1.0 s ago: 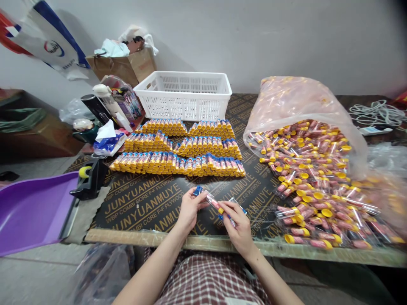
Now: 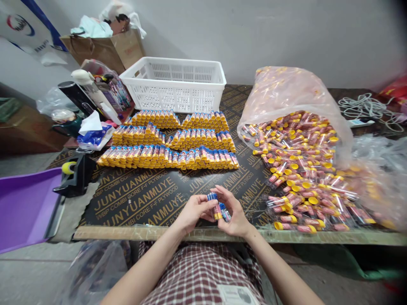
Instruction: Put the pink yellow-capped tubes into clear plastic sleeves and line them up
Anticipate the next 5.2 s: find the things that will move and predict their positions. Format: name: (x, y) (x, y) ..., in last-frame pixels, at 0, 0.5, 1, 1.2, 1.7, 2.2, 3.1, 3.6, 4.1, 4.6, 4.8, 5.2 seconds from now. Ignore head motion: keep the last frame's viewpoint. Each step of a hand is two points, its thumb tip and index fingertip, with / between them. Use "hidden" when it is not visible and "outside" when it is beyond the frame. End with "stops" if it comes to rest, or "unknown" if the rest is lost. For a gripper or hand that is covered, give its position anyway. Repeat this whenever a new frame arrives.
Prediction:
pink tube with yellow cap: (216, 210) (218, 151) hidden hidden hidden hidden hidden hidden hidden hidden hidden hidden
clear sleeve with blue top: (213, 199) (217, 146) hidden hidden hidden hidden hidden hidden hidden hidden hidden hidden
pink tube with yellow cap: hidden hidden hidden hidden (251, 159) (252, 176) (215, 198) (213, 203) (220, 212) (221, 211) (203, 191) (167, 154)
clear sleeve with blue top: hidden (226, 201) (226, 201) (226, 201) (233, 193) (224, 192) (200, 188) (205, 189) (219, 202) (219, 199) (199, 181) (163, 148)
left hand: (270, 200)/(271, 204) (271, 205)/(263, 199) (268, 202)/(264, 201) (268, 205)/(264, 203) (264, 201)/(266, 203) (266, 196)/(258, 197) (247, 179)/(249, 185) (264, 192)/(260, 186) (274, 204)/(275, 205) (274, 203)/(275, 205) (258, 182)/(255, 186) (236, 149)/(227, 147)
right hand: (273, 218)/(269, 187) (271, 158)/(269, 135) (310, 150)/(316, 140) (313, 159)/(318, 146) (308, 177)/(303, 172) (304, 185)/(302, 177) (276, 206)/(270, 197) (274, 208)/(270, 195) (277, 221)/(270, 191) (275, 221)/(272, 190) (282, 188)/(286, 168) (297, 166)/(297, 162)

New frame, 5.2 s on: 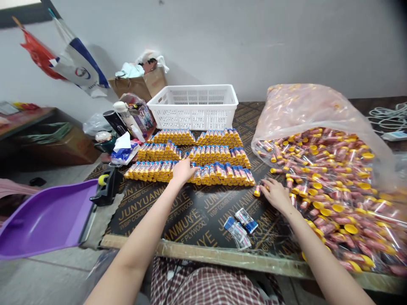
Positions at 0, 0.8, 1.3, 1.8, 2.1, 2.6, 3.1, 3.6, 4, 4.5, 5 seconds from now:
pink tube with yellow cap: (267, 181) (268, 182) (266, 193) (259, 194) (247, 200) (238, 206) (232, 219) (236, 226) (235, 225) (198, 167) hidden
clear sleeve with blue top: (233, 227) (233, 227) (245, 207) (247, 206) (226, 195) (222, 197) (234, 206) (237, 213) (236, 210) (199, 163) hidden
pink tube with yellow cap: (258, 190) (258, 190) (258, 190) (258, 190) (258, 190) (258, 190) (258, 190) (258, 190) (258, 190) (258, 188) (263, 199)
left hand: (252, 165)/(243, 163) (278, 219)/(275, 221) (277, 220)/(275, 217) (275, 220)/(275, 222) (270, 200)/(265, 198) (265, 197)/(264, 201) (283, 213)/(282, 210) (290, 222)/(285, 220) (288, 220)/(284, 220) (256, 161)/(249, 161) (274, 218)/(271, 216)
right hand: (314, 183)/(314, 179) (325, 195)/(320, 189) (315, 206)/(311, 202) (308, 213)/(302, 206) (305, 219)/(301, 207) (297, 223)/(291, 211) (289, 230)/(287, 205) (291, 240)/(286, 207) (288, 238)/(286, 205) (308, 190)/(311, 183) (314, 204)/(314, 201)

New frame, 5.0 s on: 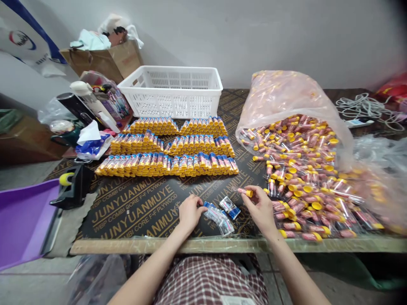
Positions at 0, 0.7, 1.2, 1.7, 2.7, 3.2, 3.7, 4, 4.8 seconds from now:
pink tube with yellow cap: (245, 192) (225, 203) (217, 208) (213, 221) (198, 198) (183, 152) hidden hidden hidden
clear sleeve with blue top: (212, 210) (202, 201) (200, 198) (210, 207) (197, 188) (183, 148) hidden hidden hidden
pink tube with yellow cap: (264, 195) (264, 195) (264, 195) (264, 195) (264, 195) (260, 196) (251, 187) (250, 194) (220, 207)
clear sleeve with blue top: hidden hidden hidden hidden hidden (210, 209) (210, 209) (205, 205) (202, 197)
left hand: (259, 208)/(255, 206) (253, 193)/(251, 193) (247, 188)/(246, 193) (267, 207)/(264, 204) (257, 187)/(251, 187) (251, 149)/(242, 149) (255, 204)/(253, 205) (257, 202)/(251, 197) (249, 189)/(248, 194)
right hand: (296, 192)/(296, 189) (284, 209)/(280, 201) (277, 215)/(272, 206) (273, 222)/(271, 195) (282, 205)/(287, 182) (307, 192)/(310, 185) (303, 190)/(309, 175) (297, 195)/(298, 186) (279, 215)/(274, 202)

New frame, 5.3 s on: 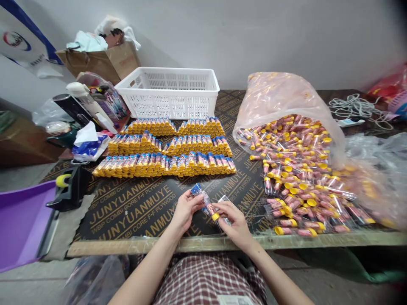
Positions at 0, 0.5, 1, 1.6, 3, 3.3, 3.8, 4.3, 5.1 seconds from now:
pink tube with yellow cap: (212, 211) (217, 218) (219, 220) (173, 175) hidden hidden hidden hidden hidden
clear sleeve with blue top: (200, 194) (215, 206) (216, 209) (173, 169) hidden hidden hidden hidden hidden
pink tube with yellow cap: hidden hidden hidden hidden (246, 165) (247, 179) (239, 186) (230, 211) (206, 215)
clear sleeve with blue top: hidden hidden hidden (207, 214) (216, 192) (215, 192) (204, 198) (199, 205) (195, 199)
left hand: (257, 194)/(254, 191) (270, 208)/(269, 211) (271, 211)/(270, 215) (237, 169)/(232, 171) (253, 199)/(247, 200) (250, 198)/(247, 202) (252, 200)/(248, 196) (244, 190)/(243, 196) (257, 199)/(253, 194)
right hand: (272, 215)/(264, 205) (275, 224)/(268, 195) (275, 227)/(271, 195) (272, 216)/(276, 187) (296, 175)/(300, 171) (298, 192)/(301, 186) (294, 192)/(294, 188) (276, 206)/(277, 201) (268, 216)/(261, 202)

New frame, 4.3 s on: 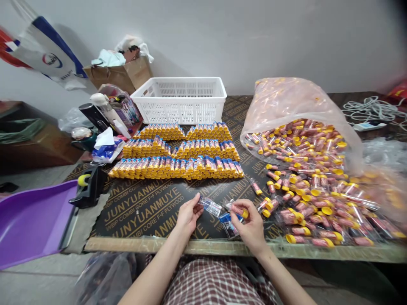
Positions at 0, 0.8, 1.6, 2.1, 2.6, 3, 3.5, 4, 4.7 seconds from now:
pink tube with yellow cap: (239, 211) (216, 213) (216, 208) (216, 211) (212, 210) (218, 219) (220, 222) (187, 196) (183, 200)
clear sleeve with blue top: (210, 205) (207, 198) (203, 195) (204, 197) (204, 196) (215, 208) (217, 210) (187, 189) (184, 193)
left hand: (252, 192)/(251, 198) (265, 201)/(261, 197) (257, 193)/(257, 195) (261, 198)/(260, 196) (263, 197)/(263, 197) (270, 208)/(268, 208) (273, 212)/(271, 213) (239, 193)/(234, 189) (255, 202)/(254, 205)
right hand: (284, 209)/(285, 204) (276, 219)/(269, 205) (276, 213)/(271, 198) (278, 213)/(275, 199) (272, 212)/(276, 197) (277, 223)/(277, 194) (278, 231)/(275, 197) (294, 194)/(295, 180) (307, 186)/(303, 177)

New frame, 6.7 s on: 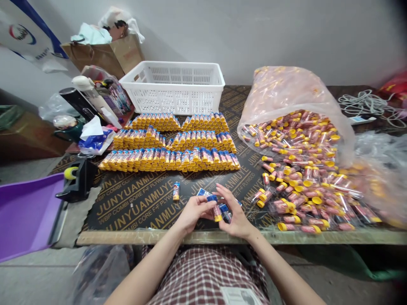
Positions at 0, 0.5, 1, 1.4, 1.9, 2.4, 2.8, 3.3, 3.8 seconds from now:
pink tube with yellow cap: (216, 213) (218, 216) (170, 191) stops
clear sleeve with blue top: (212, 201) (214, 204) (169, 182) stops
pink tube with yellow cap: hidden hidden hidden (256, 192) (246, 192) (231, 198) (221, 204) (214, 208) (218, 216)
clear sleeve with blue top: (202, 194) (202, 194) (202, 194) (207, 194) (208, 197) (204, 190) (204, 193) (209, 196) (215, 204)
left hand: (269, 201)/(270, 203) (270, 206)/(271, 206) (229, 183)/(221, 187) (251, 190)/(246, 192) (255, 194)/(254, 193) (253, 184)/(252, 187) (250, 182)/(251, 189) (268, 198)/(266, 196) (272, 206)/(272, 208)
right hand: (274, 217)/(269, 189) (274, 222)/(268, 192) (290, 195)/(291, 178) (310, 199)/(303, 191) (294, 191)/(291, 182) (283, 200)/(281, 193) (276, 208)/(272, 200) (273, 213)/(272, 189) (274, 223)/(269, 194)

